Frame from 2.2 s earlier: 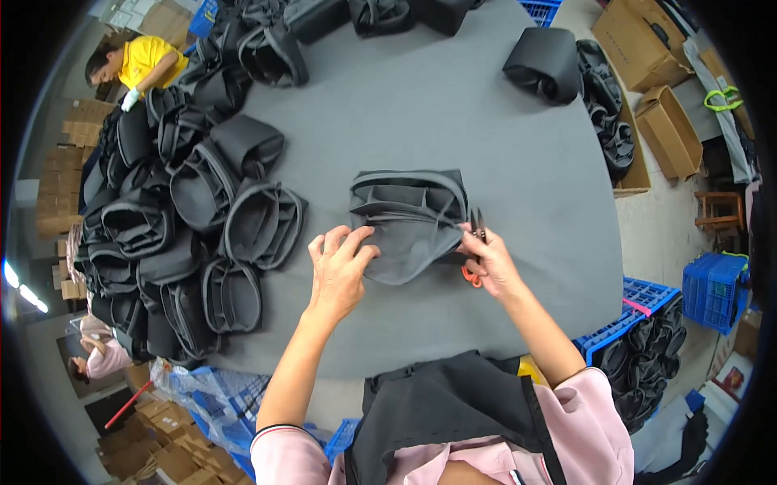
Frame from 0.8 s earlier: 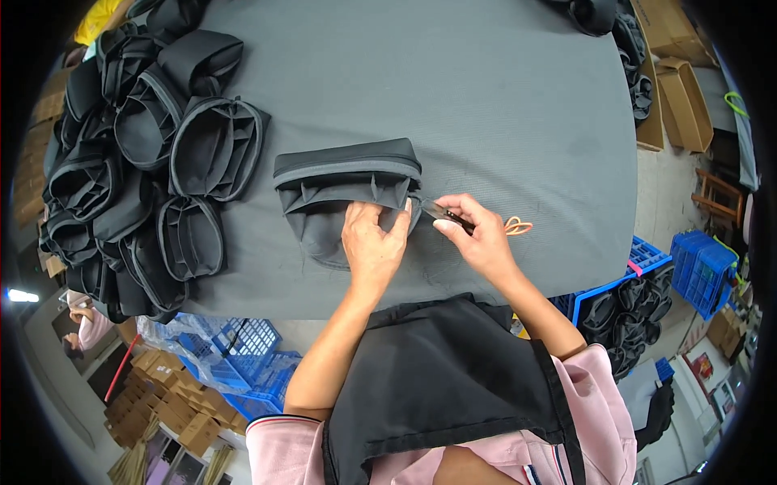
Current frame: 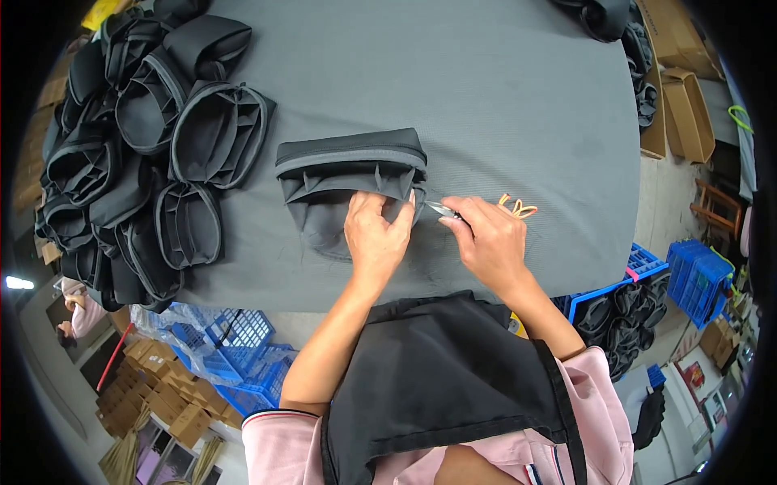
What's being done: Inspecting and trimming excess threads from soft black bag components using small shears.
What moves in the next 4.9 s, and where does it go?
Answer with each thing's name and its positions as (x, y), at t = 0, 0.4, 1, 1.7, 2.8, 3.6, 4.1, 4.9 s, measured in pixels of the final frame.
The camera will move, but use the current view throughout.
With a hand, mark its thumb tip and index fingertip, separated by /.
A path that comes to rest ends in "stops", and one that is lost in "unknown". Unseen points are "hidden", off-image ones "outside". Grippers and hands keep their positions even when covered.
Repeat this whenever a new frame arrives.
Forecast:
small black thread shears with orange cord: (450, 213) (448, 210) (449, 211) (465, 209) (459, 217) (453, 205) (448, 199) (451, 177)
right hand: (446, 219)/(450, 204) (449, 218)/(455, 205) (443, 214)/(446, 201) (443, 212)/(444, 199) (432, 233)/(441, 224) (449, 208)/(453, 198) (453, 204)/(452, 192) (418, 193)/(422, 184)

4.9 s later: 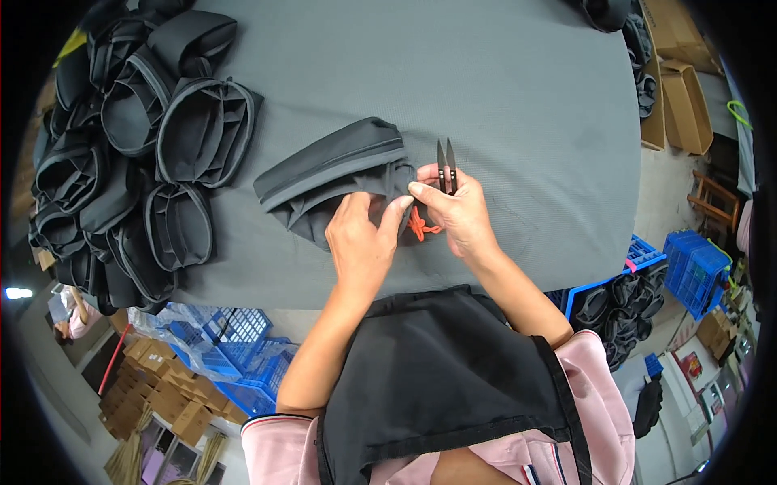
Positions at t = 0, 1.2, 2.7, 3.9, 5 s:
black zippered pouch: (335, 179) (329, 173) (330, 163) stops
small black thread shears with orange cord: (447, 170) (439, 147) (452, 182) (436, 182) (438, 182)
left hand: (403, 202)/(379, 205) (398, 189)/(392, 172) (397, 180)/(393, 167) (395, 183)/(391, 170) (392, 183)/(388, 170)
right hand: (413, 186)/(417, 177) (416, 158)/(412, 168) (437, 188)/(442, 169) stops

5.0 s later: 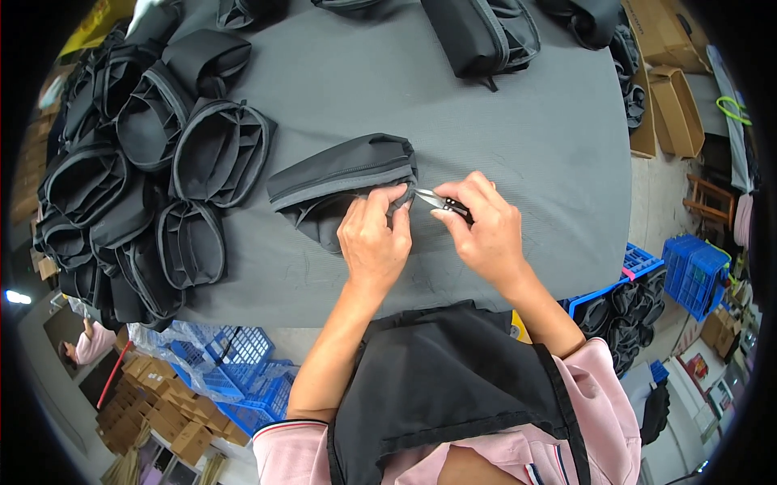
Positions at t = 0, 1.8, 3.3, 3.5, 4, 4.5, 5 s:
black zippered pouch: (342, 189) (334, 189) (315, 178) (334, 205) (352, 244) (342, 246) (342, 249)
small black thread shears with orange cord: (444, 204) (448, 206) (384, 201) (409, 219) (415, 191) (428, 250) (429, 254)
left hand: (401, 205)/(398, 193) (398, 205)/(400, 191) (348, 226)/(334, 204) (377, 243)/(374, 228) (416, 271)/(416, 258) (410, 269)/(400, 249) (402, 274)/(390, 254)
right hand: (443, 210)/(445, 195) (440, 214)/(438, 199) (372, 206)/(366, 191) (397, 229)/(402, 219) (394, 187)/(412, 197) (429, 258)/(428, 240) (425, 262)/(427, 244)

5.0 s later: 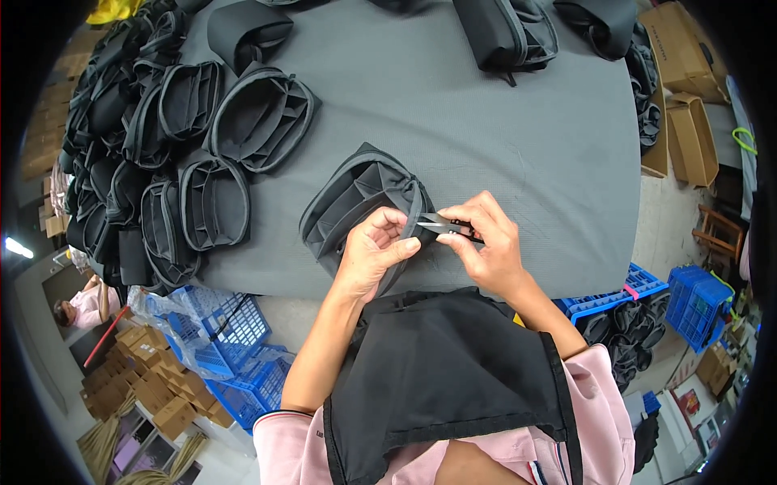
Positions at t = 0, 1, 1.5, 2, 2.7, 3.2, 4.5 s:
black zippered pouch: (365, 212) (374, 231) (377, 230) (413, 238) hidden hidden hidden
black zippered pouch: (505, 28) (505, 28) (505, 28) (505, 28) (505, 28) (476, 63) (401, 181)
small black thread shears with orange cord: (448, 226) (441, 231) (441, 233) (484, 208) (537, 167) (480, 114) (487, 237)
left hand: (420, 243)/(410, 223) (399, 244)/(375, 273) (400, 246)/(407, 250) (419, 252)/(441, 253) (123, 83)/(144, 67) (384, 100)/(395, 69) (408, 243)/(417, 211)
right hand: (443, 233)/(447, 215) (435, 243)/(429, 224) (443, 241)/(438, 225) (482, 230)/(486, 209) (514, 149)/(507, 149) (466, 118)/(479, 108) (458, 230)/(459, 230)

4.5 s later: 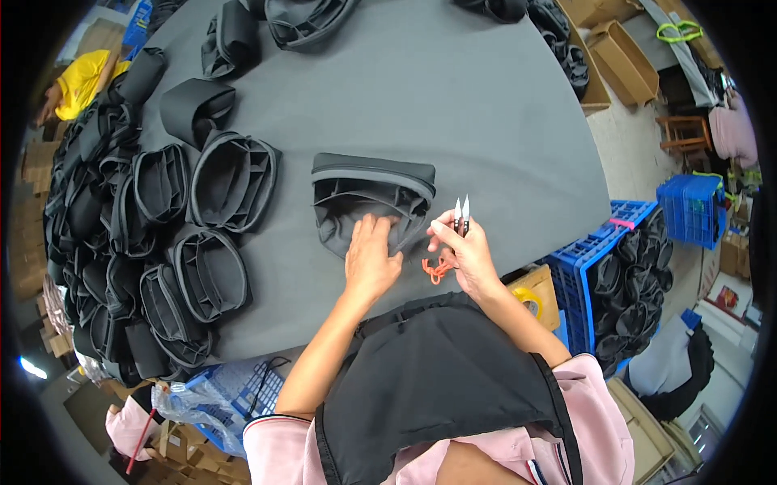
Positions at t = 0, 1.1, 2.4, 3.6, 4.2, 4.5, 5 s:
black zippered pouch: (371, 204) (367, 216) (375, 207) (377, 229) (376, 255) (379, 254) (381, 250)
small black thread shears with orange cord: (461, 218) (439, 235) (432, 229) (449, 250) (450, 249) (447, 245) (443, 239)
left hand: (396, 253)/(393, 222) (411, 220)/(394, 230) (396, 260)/(386, 218) (419, 261)/(419, 245) (413, 260)/(385, 289) (420, 263)/(391, 293) (425, 258)/(396, 288)
right hand: (434, 222)/(435, 223) (442, 241)/(443, 226) (418, 233)/(413, 217) (445, 252)/(447, 240) (447, 258)/(446, 242) (442, 253)/(441, 240) (446, 244)/(444, 229)

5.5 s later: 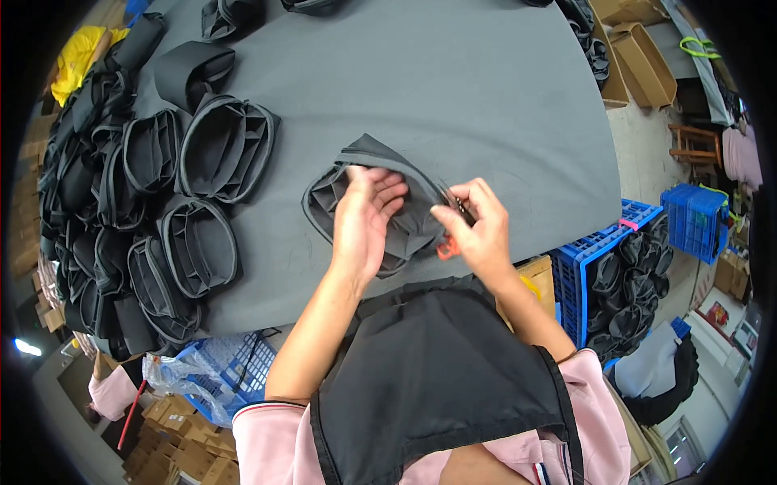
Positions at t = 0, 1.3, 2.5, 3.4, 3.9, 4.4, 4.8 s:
black zippered pouch: (374, 206) (360, 217) (362, 217) (353, 205) stops
small black thread shears with orange cord: (461, 209) (471, 181) (439, 215) (427, 203) (437, 216) (420, 216) (458, 200)
left hand: (368, 171)/(388, 174) (419, 190)/(397, 192) (411, 187)/(390, 193) (396, 210)/(392, 181) (402, 195)/(394, 174) (404, 197)/(399, 180) (404, 200)/(395, 189)
right hand: (434, 213)/(449, 202) (443, 169)/(446, 163) (438, 218)/(438, 208) (411, 216)/(415, 211) (429, 221)/(431, 206) (431, 222)/(427, 208) (434, 204)/(443, 189)

